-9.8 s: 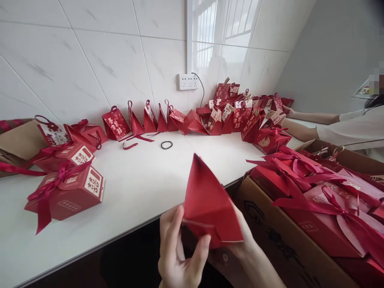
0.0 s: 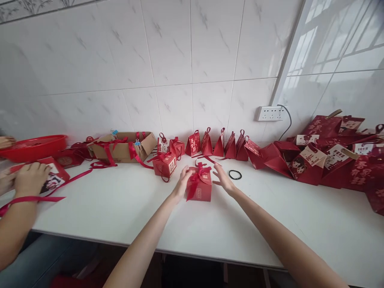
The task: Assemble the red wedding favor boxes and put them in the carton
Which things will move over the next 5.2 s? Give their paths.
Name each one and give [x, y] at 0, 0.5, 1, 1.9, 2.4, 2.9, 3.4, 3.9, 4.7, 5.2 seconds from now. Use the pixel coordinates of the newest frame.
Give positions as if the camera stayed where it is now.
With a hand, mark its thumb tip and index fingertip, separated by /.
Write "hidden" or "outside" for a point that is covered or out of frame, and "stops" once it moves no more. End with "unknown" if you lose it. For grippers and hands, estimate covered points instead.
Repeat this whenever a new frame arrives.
red rectangular favor box with satin ribbon bow: [200, 184] [215, 189] [218, 191] [218, 191] [217, 190] [215, 188] [216, 186] [217, 188] stops
left hand: [188, 169]/[186, 164] [200, 163]/[200, 167] [210, 173]/[207, 173] [213, 193]/[201, 201] [202, 167]/[194, 179] [215, 177]/[209, 167] [217, 178]/[206, 171] [217, 178]/[206, 172] [213, 173]/[210, 176] [208, 170]/[208, 174]
right hand: [213, 165]/[212, 162] [237, 160]/[232, 177] [228, 171]/[235, 185] [229, 171]/[235, 185] [225, 187]/[236, 196] [226, 181]/[235, 193] [219, 192]/[230, 204] [225, 197]/[236, 216] [228, 191]/[239, 200] [230, 195]/[240, 203]

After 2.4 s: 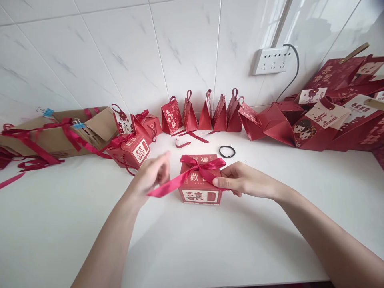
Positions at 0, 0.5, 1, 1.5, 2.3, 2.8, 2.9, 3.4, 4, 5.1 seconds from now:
red rectangular favor box with satin ribbon bow: [201, 180] [199, 177] [200, 175] [201, 178] [202, 180] [201, 181] [200, 181] [204, 183] [207, 184] [207, 190]
left hand: [172, 156]/[162, 178] [195, 168]/[187, 151] [198, 169]/[183, 159] [198, 170]/[182, 161] [191, 162]/[188, 166] [185, 159]/[186, 163] [184, 158]/[186, 162] [188, 160]/[191, 166] [192, 162]/[193, 171] [192, 167]/[183, 180]
right hand: [211, 183]/[228, 191] [212, 174]/[227, 188] [203, 195]/[221, 210] [212, 210]/[231, 229] [216, 190]/[234, 199] [219, 194]/[235, 203] [219, 194]/[236, 204] [224, 169]/[233, 181] [213, 170]/[219, 174] [213, 164]/[223, 177]

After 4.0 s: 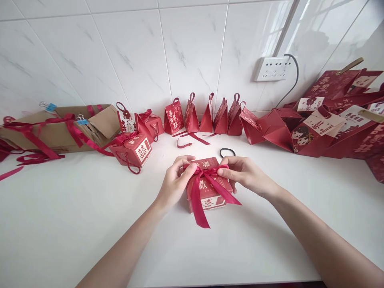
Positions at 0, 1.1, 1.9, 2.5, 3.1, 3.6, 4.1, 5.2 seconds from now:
red rectangular favor box with satin ribbon bow: [208, 185] [208, 190] [204, 188] [204, 188] [206, 189] [204, 188] [202, 190] [199, 187]
left hand: [195, 162]/[195, 171] [195, 166]/[186, 179] [198, 167]/[185, 180] [199, 167]/[185, 180] [205, 171]/[189, 181] [203, 170]/[188, 180] [207, 176]/[193, 181] [205, 174]/[195, 168]
right hand: [216, 170]/[221, 175] [216, 164]/[224, 177] [227, 179]/[225, 181] [213, 184]/[214, 176] [227, 163]/[229, 162] [220, 218]/[203, 221] [232, 234]/[219, 222] [214, 211]/[224, 214]

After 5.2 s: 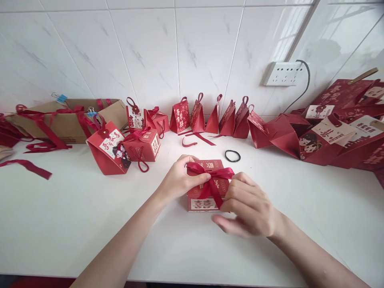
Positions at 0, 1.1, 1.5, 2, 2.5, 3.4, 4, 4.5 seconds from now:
red rectangular favor box with satin ribbon bow: [206, 185] [208, 187] [208, 186] [206, 186] [212, 161] [214, 164] [208, 165] [205, 168]
left hand: [212, 173]/[202, 166] [201, 170]/[183, 179] [199, 172]/[184, 179] [207, 167]/[206, 165] [197, 176]/[205, 182] [210, 173]/[204, 146] [208, 168]/[197, 146] [207, 168]/[193, 148]
right hand: [222, 209]/[232, 213] [225, 168]/[240, 180] [227, 167]/[240, 180] [223, 207]/[217, 151] [220, 183]/[232, 138] [224, 187]/[237, 139] [245, 166]/[227, 146] [228, 164]/[229, 172]

